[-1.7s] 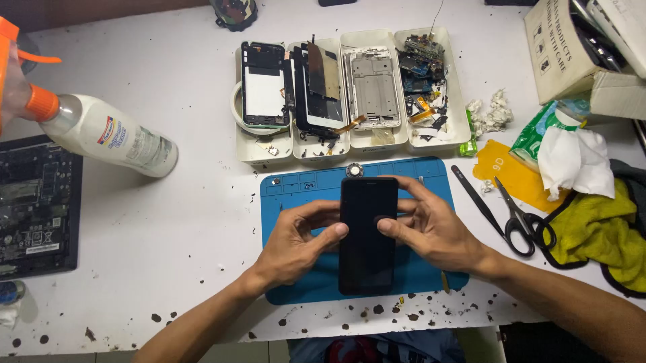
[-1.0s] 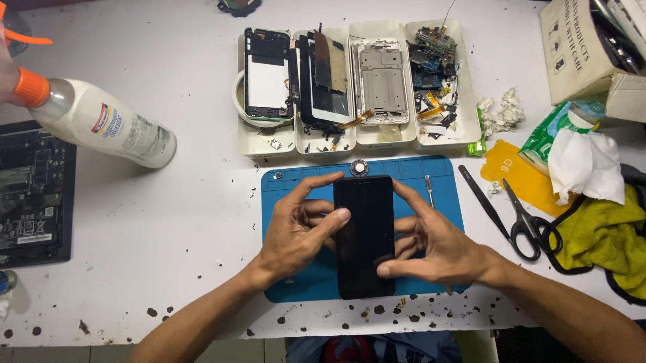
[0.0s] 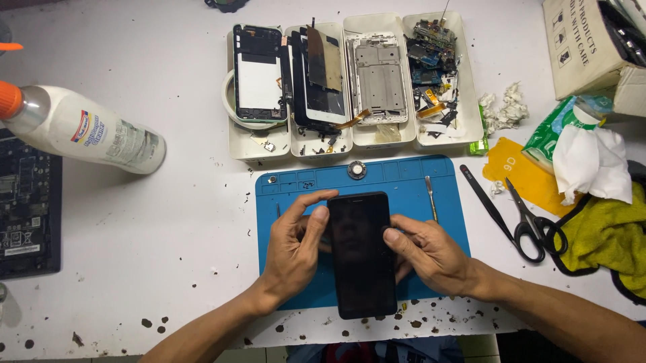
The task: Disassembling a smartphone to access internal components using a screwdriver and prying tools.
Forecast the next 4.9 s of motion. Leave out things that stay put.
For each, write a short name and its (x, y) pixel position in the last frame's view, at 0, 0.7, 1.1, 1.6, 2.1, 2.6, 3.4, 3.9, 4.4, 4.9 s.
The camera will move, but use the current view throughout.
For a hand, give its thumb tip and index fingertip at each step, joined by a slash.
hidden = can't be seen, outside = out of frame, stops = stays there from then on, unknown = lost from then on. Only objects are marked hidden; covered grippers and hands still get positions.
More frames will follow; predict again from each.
black smartphone: (362, 255) (367, 252) (367, 257) (356, 255) (353, 260) (352, 260) (351, 266) (352, 269) (353, 275) (353, 275)
left hand: (320, 213)/(335, 195) (360, 246)/(339, 181) (362, 248)/(340, 185) (356, 242)/(334, 180) (366, 249)/(348, 191) (370, 261)/(351, 193) (369, 266)/(356, 198) (371, 270)/(362, 200) (373, 278)/(364, 204) (373, 277)/(364, 205)
right hand: (392, 235)/(372, 238) (386, 230)/(376, 190) (385, 234)/(375, 198) (385, 245)/(375, 193) (387, 233)/(380, 201) (384, 233)/(379, 202) (385, 236)/(407, 219) (393, 233)/(403, 228) (403, 242)/(413, 240) (408, 240)/(408, 236)

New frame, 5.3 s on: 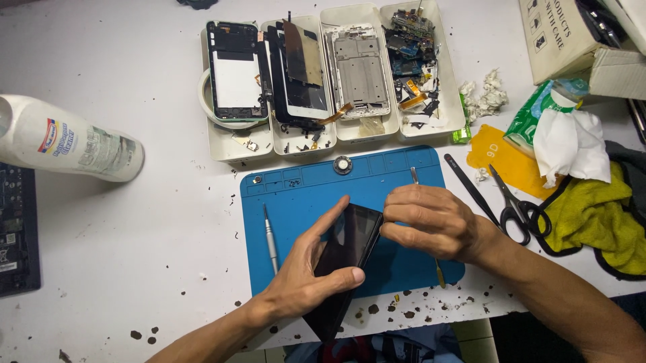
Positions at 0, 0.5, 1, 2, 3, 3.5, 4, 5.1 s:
black smartphone: (343, 268) (342, 261) (347, 255) (353, 237) (338, 245) (335, 243) (336, 246) (334, 240)
left hand: (362, 272)/(348, 197) (360, 259)/(338, 188) (358, 249)/(327, 177) (324, 203)/(326, 167) (343, 225)/(331, 177) (339, 222)/(329, 175) (344, 223)/(333, 175) (338, 217)/(325, 171)
right hand: (388, 224)/(384, 228) (381, 237)/(366, 234) (376, 226)/(375, 220) (367, 274)/(345, 237) (361, 237)/(358, 237) (358, 242)/(353, 241) (351, 253)/(350, 252) (351, 278)/(352, 279)

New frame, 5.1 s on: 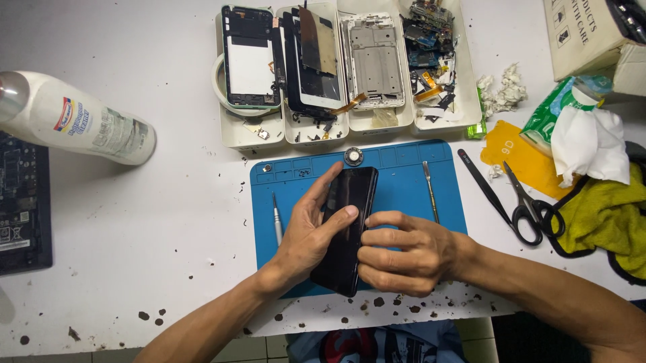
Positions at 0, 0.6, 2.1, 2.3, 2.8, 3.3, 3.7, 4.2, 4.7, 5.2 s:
black smartphone: (344, 231) (347, 234) (347, 235) (349, 235) (344, 231) (343, 233) (340, 230) (342, 231) (337, 229) (331, 224)
metal prying spudger: (436, 217) (436, 217) (436, 217) (436, 217) (436, 217) (448, 224) (463, 190) (411, 159) (408, 155) (473, 126)
left hand: (349, 208)/(337, 162) (355, 210)/(343, 164) (370, 241)/(338, 160) (372, 242)/(340, 161) (367, 235)/(341, 162) (367, 235)/(342, 162) (362, 231)/(338, 161) (361, 231)/(334, 157) (357, 231)/(330, 157) (352, 223)/(326, 154)
right hand: (360, 269)/(361, 270) (360, 285)/(359, 281) (380, 202)/(368, 171) (380, 203)/(369, 174) (435, 210)/(464, 215) (443, 223)/(462, 234) (456, 179)/(436, 116) (389, 223)/(391, 197) (424, 159)/(417, 149) (468, 134)/(462, 125)

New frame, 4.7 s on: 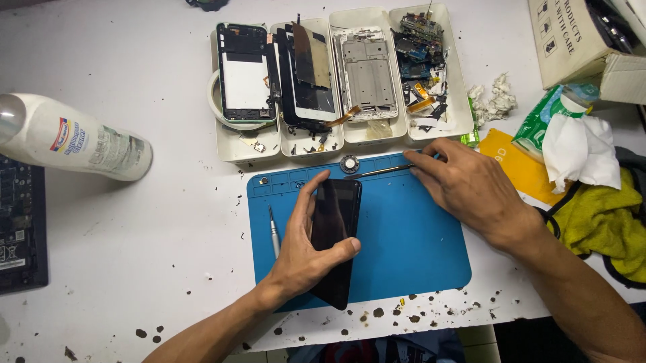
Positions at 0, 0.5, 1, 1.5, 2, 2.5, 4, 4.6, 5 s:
metal prying spudger: (402, 167) (459, 140) (357, 169) (358, 166) (421, 194) (463, 150) (440, 184) (440, 201) (453, 195)
right hand: (418, 169)/(411, 159) (459, 145)/(454, 136) (359, 171)/(348, 160) (360, 172)/(357, 167) (400, 223)/(406, 188) (496, 188)/(449, 171) (402, 199)/(390, 191) (404, 207)/(386, 201) (423, 202)/(393, 191)

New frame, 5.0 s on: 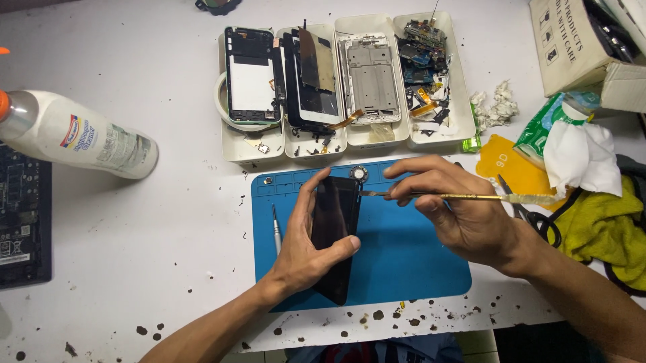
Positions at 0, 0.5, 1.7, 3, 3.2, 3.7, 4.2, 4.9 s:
metal prying spudger: (454, 197) (424, 202) (429, 221) (430, 234) (449, 209) (430, 216) (453, 242) (433, 238)
left hand: (357, 239)/(332, 170) (356, 243)/(340, 177) (358, 246)/(342, 180) stops
right hand: (424, 202)/(395, 192) (395, 210)/(377, 195) (386, 230)/(378, 223) (386, 239)/(375, 230) (404, 222)/(383, 215) (387, 232)/(375, 225) (405, 252)/(385, 240) (386, 242)/(377, 231)

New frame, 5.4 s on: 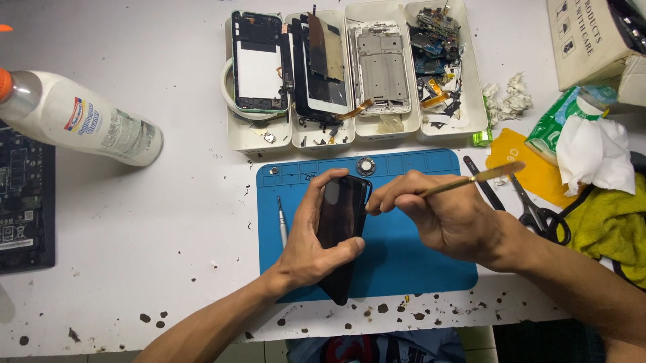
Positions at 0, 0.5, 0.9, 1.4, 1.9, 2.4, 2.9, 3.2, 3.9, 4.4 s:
black smartphone: (342, 237) (341, 238) (343, 240) (343, 237) (337, 226) (353, 210) (350, 216) (360, 222) (347, 218) (345, 218)
metal prying spudger: (446, 188) (439, 159) (423, 178) (420, 237) (459, 185) (460, 176) (434, 128) (436, 147) (403, 158) (397, 184)
left hand: (360, 241)/(349, 174) (356, 241)/(351, 174) (361, 244)/(354, 173) (359, 239)/(349, 168) (349, 218)/(328, 163) (350, 213)/(320, 162) (338, 219)/(305, 184) (349, 225)/(322, 179) (339, 220)/(322, 186) (347, 220)/(328, 200)
right hand: (406, 203)/(385, 204) (405, 183)/(383, 195) (385, 196)/(375, 211) (376, 237)/(364, 231) (397, 193)/(380, 198) (393, 184)/(379, 180) (388, 167)/(367, 159) (380, 185)/(365, 176) (355, 186)/(340, 183) (355, 199)/(342, 196)

